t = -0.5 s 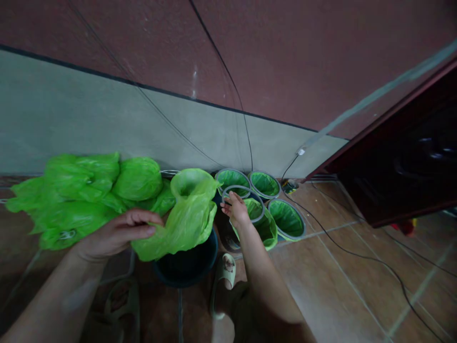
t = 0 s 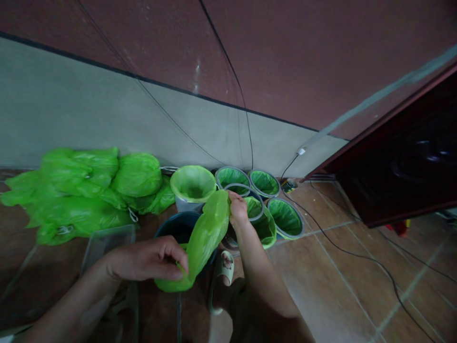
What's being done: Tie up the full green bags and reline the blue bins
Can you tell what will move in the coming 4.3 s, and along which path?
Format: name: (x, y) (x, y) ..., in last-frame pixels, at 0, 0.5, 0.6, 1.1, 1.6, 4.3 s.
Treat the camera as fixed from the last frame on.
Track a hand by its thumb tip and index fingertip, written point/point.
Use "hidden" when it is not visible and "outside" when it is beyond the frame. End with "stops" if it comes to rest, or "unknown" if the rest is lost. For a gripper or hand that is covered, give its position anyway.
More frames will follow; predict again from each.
empty green plastic bin bag: (204, 238) (178, 203) (176, 201) (162, 191) (165, 208) (146, 194)
left hand: (183, 273)/(186, 280) (118, 184)/(115, 181) (107, 179)/(105, 178) (150, 196)/(160, 203) (153, 198)/(158, 199) (29, 174)/(29, 172)
right hand: (229, 191)/(227, 193) (260, 185)/(257, 185) (262, 184)/(259, 182) (204, 213)/(200, 209) (218, 201)/(224, 199) (216, 193)/(214, 192)

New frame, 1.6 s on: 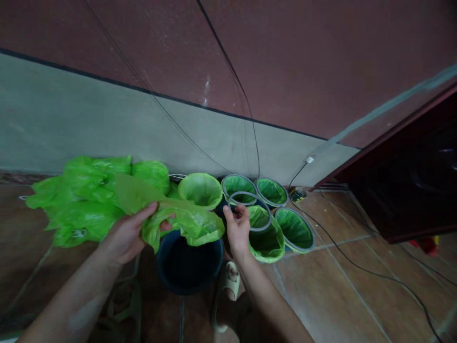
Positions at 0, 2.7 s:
empty green plastic bin bag: (174, 215) (157, 202)
left hand: (163, 206)/(167, 207) (58, 181)/(58, 180)
right hand: (225, 210)/(231, 207) (224, 202)/(222, 201)

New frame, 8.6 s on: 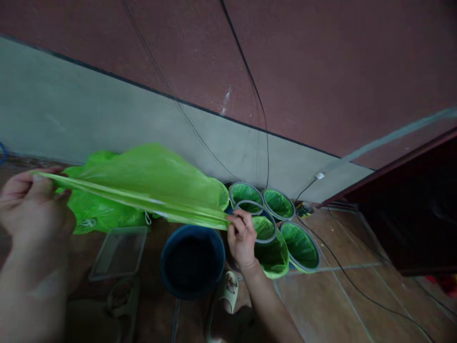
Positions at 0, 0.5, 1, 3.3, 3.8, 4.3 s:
empty green plastic bin bag: (149, 186) (202, 200) (235, 228) (170, 232) (174, 229) (179, 208)
right hand: (233, 224)/(224, 219) (194, 252)/(182, 249) (202, 243)/(194, 242) (245, 214)/(235, 217) (243, 223)/(247, 214) (240, 230)/(241, 211)

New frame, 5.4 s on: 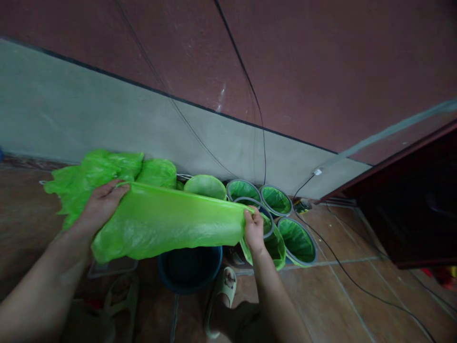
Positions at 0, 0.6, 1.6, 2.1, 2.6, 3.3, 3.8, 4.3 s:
empty green plastic bin bag: (175, 221) (180, 221) (180, 217) (183, 214) (185, 215) (179, 209) (186, 213) (174, 224)
left hand: (130, 187)/(130, 188) (141, 186)/(152, 199) (139, 202)/(132, 199) (138, 199)/(135, 193) (134, 195)/(127, 188) (137, 201)/(138, 188) (135, 205)/(140, 202) (133, 203)/(127, 203)
right hand: (246, 211)/(245, 211) (254, 209)/(251, 213) (238, 216)/(234, 217) (243, 219)/(246, 207) (247, 214)/(252, 200) (240, 223)/(240, 208) (238, 227)/(236, 213) (219, 239)/(221, 240)

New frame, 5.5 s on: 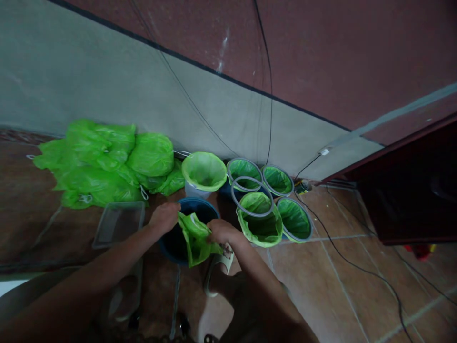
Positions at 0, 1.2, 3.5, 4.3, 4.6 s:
empty green plastic bin bag: (197, 238) (194, 226) (188, 214) (194, 225) (192, 232)
left hand: (178, 213)/(181, 216) (175, 201)/(180, 203) (167, 204)/(167, 203) (170, 198)/(167, 208) (175, 203)/(170, 214)
right hand: (206, 243)/(207, 238) (220, 225)/(217, 224) (205, 215)/(205, 199) unknown

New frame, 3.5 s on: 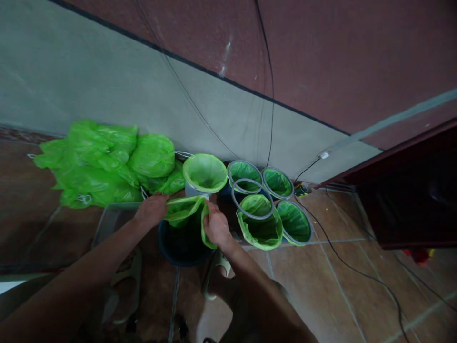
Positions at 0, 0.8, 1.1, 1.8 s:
empty green plastic bin bag: (189, 215) (194, 227) (192, 234) (190, 235)
left hand: (168, 205)/(168, 204) (171, 200)/(168, 210) (176, 204)/(171, 215) (183, 201)/(181, 203)

